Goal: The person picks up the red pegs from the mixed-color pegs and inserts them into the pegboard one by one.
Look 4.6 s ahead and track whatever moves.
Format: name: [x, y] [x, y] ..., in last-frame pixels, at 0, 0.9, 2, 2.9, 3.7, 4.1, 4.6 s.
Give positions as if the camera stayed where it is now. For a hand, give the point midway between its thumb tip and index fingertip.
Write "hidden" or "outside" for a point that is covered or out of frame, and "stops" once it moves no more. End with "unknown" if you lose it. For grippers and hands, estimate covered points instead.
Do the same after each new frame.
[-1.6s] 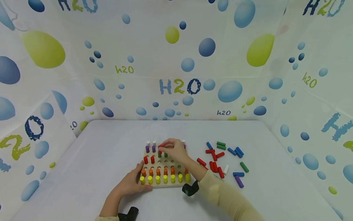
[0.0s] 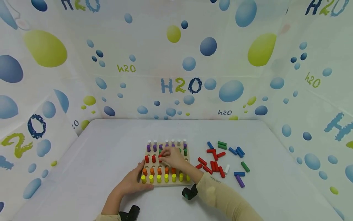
right hand: [155, 157] [158, 152] [181, 148] [193, 153] [194, 162] stops

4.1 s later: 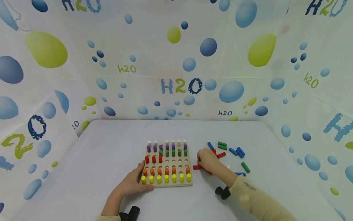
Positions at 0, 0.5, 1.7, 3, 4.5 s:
red wooden peg: [200, 161] [201, 157] [198, 151] [173, 152] [167, 160]
right hand: [194, 162] [193, 160] [195, 149] [168, 151] [162, 159]

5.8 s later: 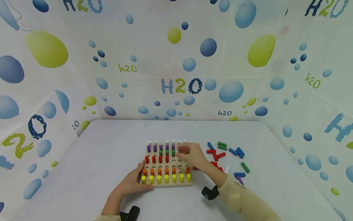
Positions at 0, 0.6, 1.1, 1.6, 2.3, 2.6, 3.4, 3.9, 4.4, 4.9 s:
red wooden peg: [196, 168] [196, 168] [196, 168] [196, 168] [196, 168] [197, 166] [196, 158] [191, 154] [182, 153] [174, 154]
right hand: [172, 152] [187, 152] [190, 157] [190, 165] [190, 169] [190, 168] [190, 159] [187, 153] [178, 152] [169, 153]

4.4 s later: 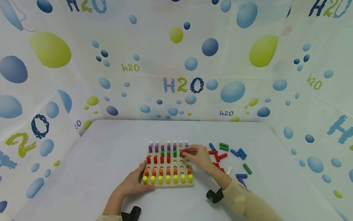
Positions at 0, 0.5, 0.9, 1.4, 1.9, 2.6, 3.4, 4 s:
red wooden peg: [184, 153] [176, 155] [175, 158] stops
right hand: [179, 152] [171, 153] [170, 155] [171, 158] [171, 158] [178, 153] [196, 151] [204, 150]

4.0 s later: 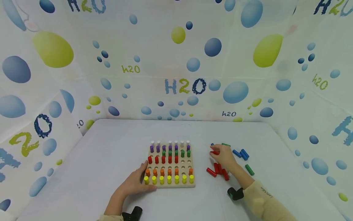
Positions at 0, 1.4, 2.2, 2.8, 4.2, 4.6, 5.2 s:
red wooden peg: [215, 152] [214, 151] [214, 145] [210, 146] [190, 149] [185, 152] [182, 158]
right hand: [205, 151] [209, 153] [208, 145] [207, 143] [187, 146] [182, 149] [179, 155]

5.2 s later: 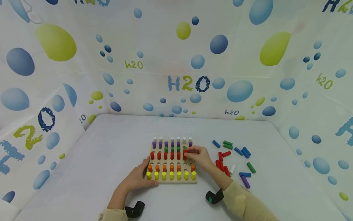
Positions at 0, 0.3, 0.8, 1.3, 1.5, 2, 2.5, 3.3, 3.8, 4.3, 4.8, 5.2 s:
right hand: [181, 152] [181, 153] [181, 154] [181, 154] [181, 155] [181, 155] [190, 152] [211, 149] [220, 152] [219, 157] stops

